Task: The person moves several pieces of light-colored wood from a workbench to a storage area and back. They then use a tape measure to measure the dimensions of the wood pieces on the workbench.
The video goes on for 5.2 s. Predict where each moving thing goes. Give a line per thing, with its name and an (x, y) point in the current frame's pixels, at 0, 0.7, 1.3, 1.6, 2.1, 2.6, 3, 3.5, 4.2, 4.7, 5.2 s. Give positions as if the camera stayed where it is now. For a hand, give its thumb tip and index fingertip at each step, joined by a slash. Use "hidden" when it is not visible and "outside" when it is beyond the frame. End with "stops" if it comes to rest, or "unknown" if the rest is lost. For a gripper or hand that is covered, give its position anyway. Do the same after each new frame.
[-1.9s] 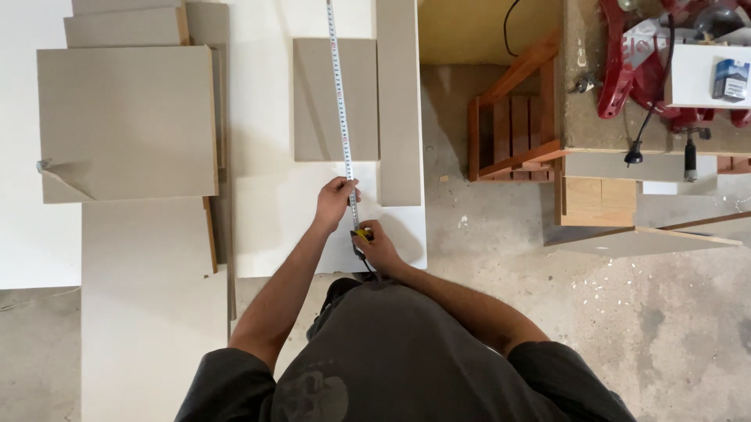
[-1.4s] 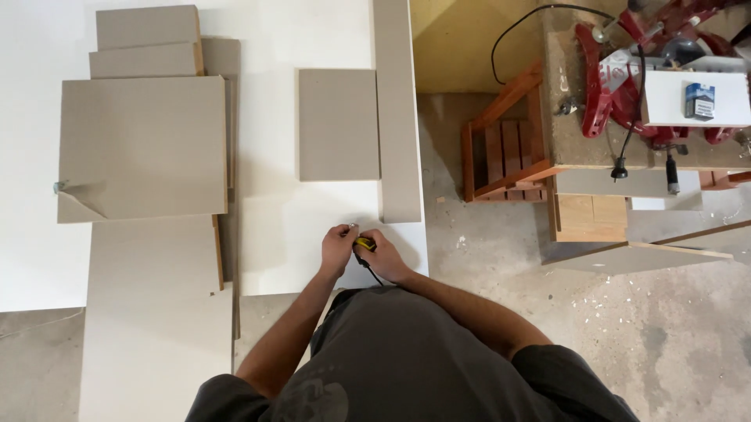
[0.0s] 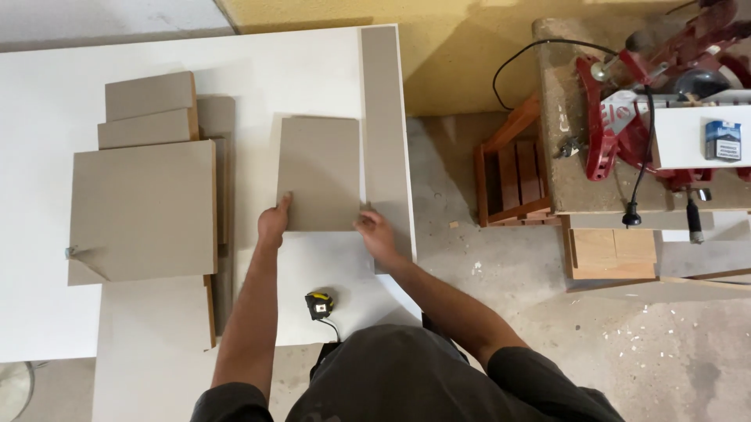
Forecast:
small grey-beige board: (319, 173) (427, 214) outside outside outside outside outside outside outside outside outside
left hand: (290, 194)/(286, 218) (378, 262)/(379, 259) outside outside outside outside outside outside outside outside outside
right hand: (353, 221)/(360, 212) (420, 282)/(420, 280) outside outside outside outside outside outside outside outside outside

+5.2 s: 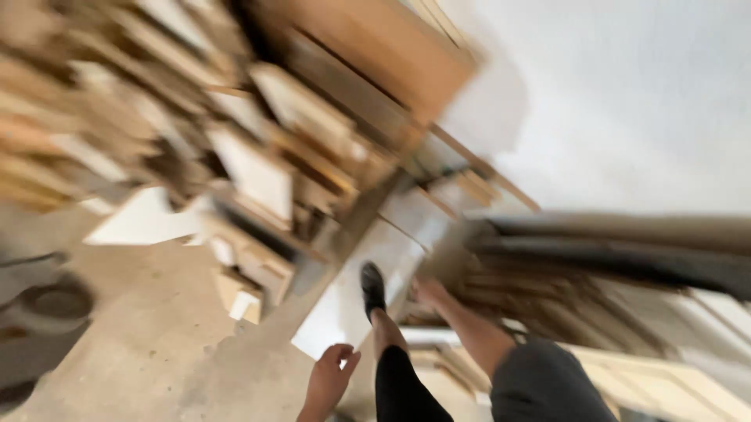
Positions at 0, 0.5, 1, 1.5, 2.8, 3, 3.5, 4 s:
left hand: (357, 355)/(351, 351) outside outside outside outside outside outside outside
right hand: (411, 291)/(413, 283) outside outside outside outside outside outside outside

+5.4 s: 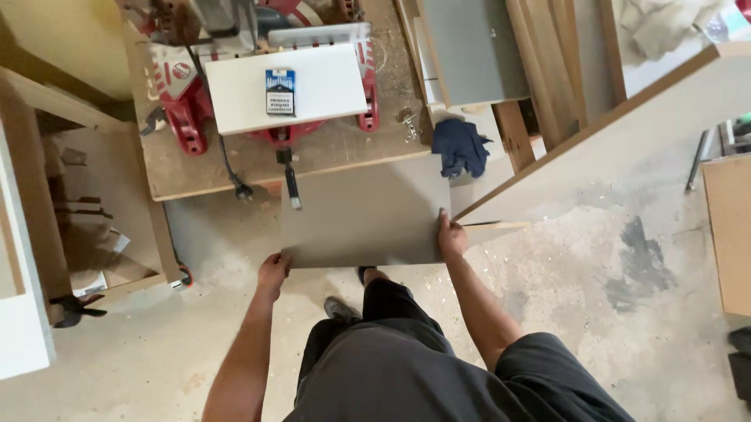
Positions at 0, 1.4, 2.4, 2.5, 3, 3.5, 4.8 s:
glossy beige panel: (365, 215) (398, 388) outside outside outside outside outside
left hand: (288, 253)/(283, 254) outside outside outside outside outside outside
right hand: (441, 209)/(444, 227) (490, 403)/(491, 394) outside outside outside outside outside

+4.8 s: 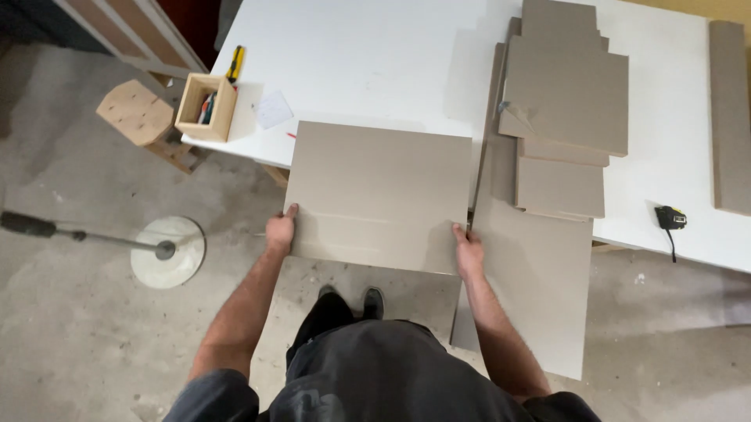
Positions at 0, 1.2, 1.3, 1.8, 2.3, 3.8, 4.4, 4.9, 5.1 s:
glossy beige panel: (378, 197) (366, 157) (383, 155) (383, 155) hidden hidden hidden hidden hidden
left hand: (297, 204)/(288, 213) (310, 180)/(301, 181) (347, 212)/(339, 212) (520, 379)/(514, 376) outside outside outside outside outside
right hand: (452, 223)/(463, 230) (427, 227)/(444, 226) (438, 263)/(451, 259) outside outside outside outside outside outside

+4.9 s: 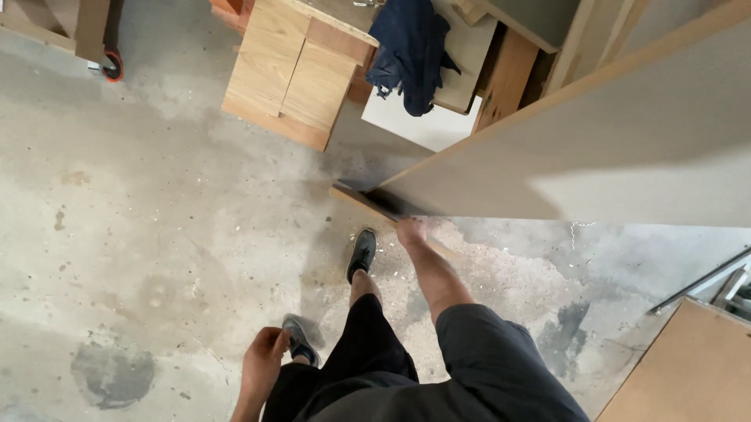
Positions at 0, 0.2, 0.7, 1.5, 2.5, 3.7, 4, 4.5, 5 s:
large grey panel with white sticker: (393, 219) (384, 222) (383, 237) (375, 254) (178, 278) outside outside outside outside
left hand: (287, 332)/(287, 341) (285, 344)/(287, 352) (268, 357)/(270, 357) (174, 339)/(178, 306) outside outside outside outside outside
right hand: (404, 226)/(402, 223) (398, 235)/(397, 231) (386, 287)/(402, 286) outside (249, 327)/(275, 286) outside outside outside outside

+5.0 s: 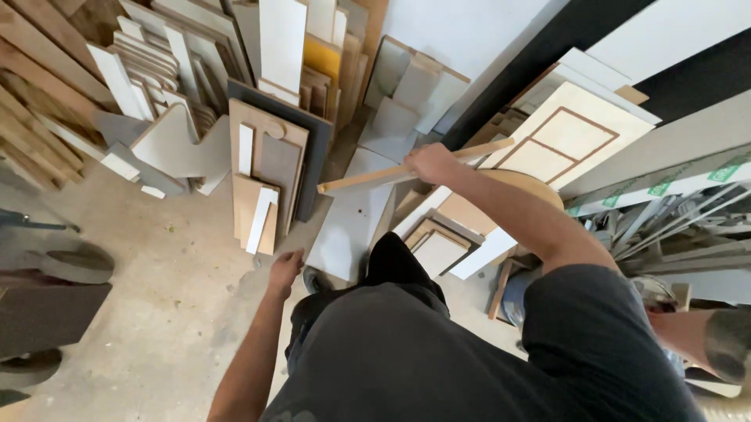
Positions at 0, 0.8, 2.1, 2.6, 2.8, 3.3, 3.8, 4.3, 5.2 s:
large grey panel with white sticker: (405, 173) (407, 121) (412, 99) (408, 102) (408, 102) hidden hidden hidden hidden
left hand: (302, 249)/(298, 255) (345, 143)/(342, 156) (369, 126)/(368, 136) (348, 169)/(345, 177) (327, 245)/(326, 247) outside outside outside outside
right hand: (409, 172)/(414, 166) (414, 123)/(413, 126) (420, 107)/(419, 98) (405, 154)/(409, 154) (364, 196)/(360, 188) (305, 399)/(311, 392) outside outside outside

